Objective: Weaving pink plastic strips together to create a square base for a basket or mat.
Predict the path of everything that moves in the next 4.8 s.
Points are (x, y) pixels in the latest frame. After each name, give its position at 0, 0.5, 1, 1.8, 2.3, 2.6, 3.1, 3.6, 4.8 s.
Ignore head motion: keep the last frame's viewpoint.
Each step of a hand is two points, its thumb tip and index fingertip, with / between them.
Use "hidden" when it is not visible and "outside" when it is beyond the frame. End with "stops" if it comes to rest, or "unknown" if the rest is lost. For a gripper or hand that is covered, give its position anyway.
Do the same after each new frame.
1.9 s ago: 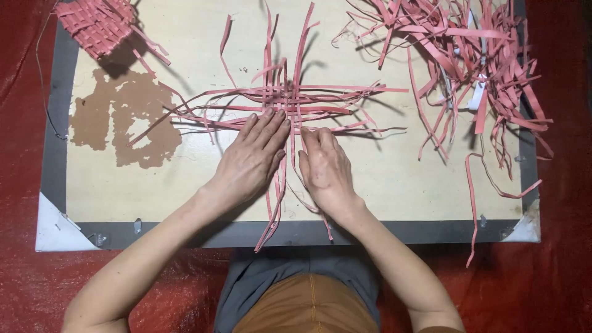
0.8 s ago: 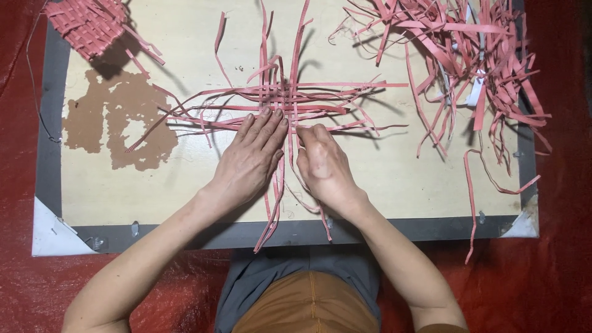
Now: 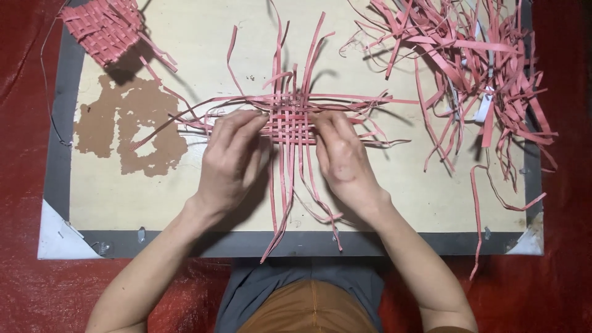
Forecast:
left hand: (264, 141)/(266, 118) (282, 141)/(281, 114) (283, 137)/(274, 105) (284, 140)/(274, 107) (282, 140)/(269, 94) (284, 141)/(268, 101) (283, 140)/(268, 102) (282, 139)/(272, 104) (280, 139)/(279, 102)
right hand: (318, 138)/(308, 120) (298, 133)/(299, 104) (297, 132)/(300, 104) (296, 131)/(299, 111) (298, 131)/(297, 97) (297, 132)/(294, 99) (298, 134)/(295, 104) (299, 133)/(298, 101) (306, 133)/(298, 96)

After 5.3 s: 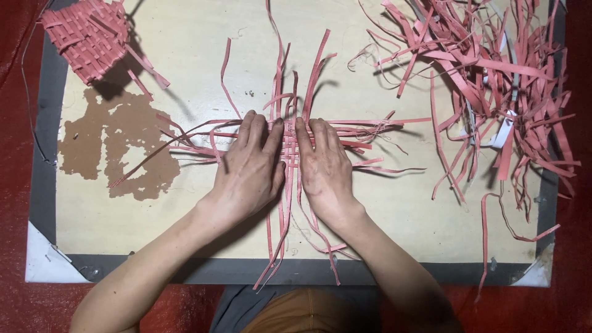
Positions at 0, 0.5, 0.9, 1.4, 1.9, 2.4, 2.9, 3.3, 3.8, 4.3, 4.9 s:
left hand: (279, 162)/(278, 125) (271, 158)/(275, 119) (266, 208)/(272, 194) (265, 192)/(269, 163) (261, 189)/(268, 164) (264, 189)/(269, 167) (264, 190)/(271, 167) (262, 190)/(271, 166) (274, 167)/(281, 137) (281, 159)/(286, 128) (280, 161)/(286, 129)
right hand: (311, 154)/(299, 121) (332, 153)/(325, 109) (324, 179)/(316, 170) (309, 190)/(308, 163) (307, 187)/(309, 161) (309, 186)/(307, 162) (308, 186)/(306, 163) (310, 187)/(308, 163) (308, 171)/(311, 136) (302, 163)/(306, 124) (299, 163)/(303, 127)

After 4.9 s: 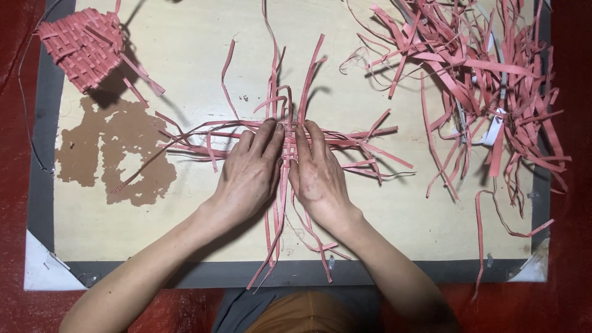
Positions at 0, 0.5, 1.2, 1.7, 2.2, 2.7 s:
tangled bundle of pink strips: (480, 85) (480, 85) (480, 85) (480, 85) (493, 67) (487, 78)
left hand: (277, 162)/(282, 130) (277, 161)/(282, 127) (267, 162)/(280, 132) (255, 179)/(284, 174) (243, 173)/(262, 169) (279, 205)/(290, 200)
right hand: (295, 164)/(298, 128) (295, 167)/(296, 118) (311, 165)/(306, 123) (369, 176)/(353, 162) (480, 72)/(486, 36) (428, 135)/(439, 133)

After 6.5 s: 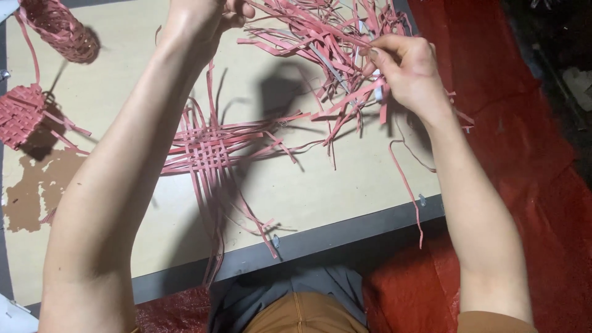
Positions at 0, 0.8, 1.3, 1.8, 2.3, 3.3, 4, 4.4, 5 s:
tangled bundle of pink strips: (352, 54) (351, 57) (350, 48) (351, 54) (352, 55) (348, 52) (338, 45) (335, 57) (339, 56)
single pink plastic strip: hidden hidden hidden hidden hidden hidden (239, 70) (222, 91) (210, 97)
left hand: outside (250, 37)/(237, 2) (285, 31)/(297, 17) (334, 8)/outside (324, 5)/(325, 6) outside (207, 105)/(212, 106) (181, 118)/(195, 122) (179, 117)/(185, 125)
right hand: (369, 51)/(363, 54) (393, 56)/(391, 56) (374, 49)/(377, 55) (379, 51)/(382, 52) (370, 56)/(371, 60) (374, 60)/(374, 60) (374, 55)/(370, 50) (389, 51)/(379, 45) (358, 43)/(343, 39)

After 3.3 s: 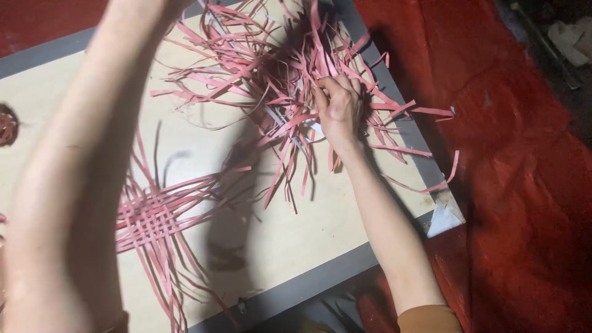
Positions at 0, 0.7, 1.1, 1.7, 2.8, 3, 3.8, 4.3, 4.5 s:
woven lattice of pink strips: (148, 218) (148, 218) (148, 218) (148, 218) (148, 218) (148, 223) (165, 212) stops
tangled bundle of pink strips: (291, 79) (276, 76) (273, 94) (279, 92) stops
single pink plastic strip: hidden (105, 194) (106, 206) (93, 215) (69, 267) (85, 246) outside (21, 195) (46, 168)
left hand: (186, 1)/(197, 17) (81, 238)/(89, 236) (62, 247)/(85, 243) (59, 247)/(72, 250) (30, 307)/(59, 286) (49, 276)/(67, 260) outside (24, 209)/(27, 201) (44, 191)/(51, 172)
right hand: (317, 88)/(318, 88) (313, 88)/(308, 82) (324, 87)/(312, 81) (242, 140)/(223, 137) (99, 293)/(66, 304) (135, 263)/(119, 257) (124, 279)/(111, 230) (126, 282)/(117, 230) (120, 282)/(119, 228)

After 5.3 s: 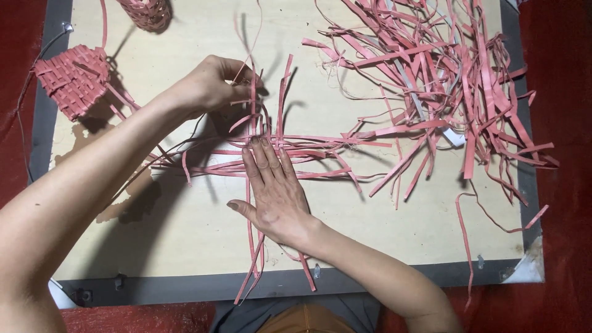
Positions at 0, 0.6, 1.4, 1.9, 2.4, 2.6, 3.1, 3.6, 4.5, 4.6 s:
single pink plastic strip: (238, 76) (231, 84) (233, 89) (245, 93) (257, 109) (255, 116) (256, 115) (255, 111) (270, 120) (272, 117)
left hand: (258, 92)/(262, 89) (248, 117)/(254, 99) (238, 100)/(246, 88) (239, 105)/(259, 97) (245, 117)/(253, 107) (244, 123)/(253, 117) (243, 120)/(251, 116) (238, 120)/(250, 115) (257, 131)/(261, 123) (256, 124)/(261, 121)

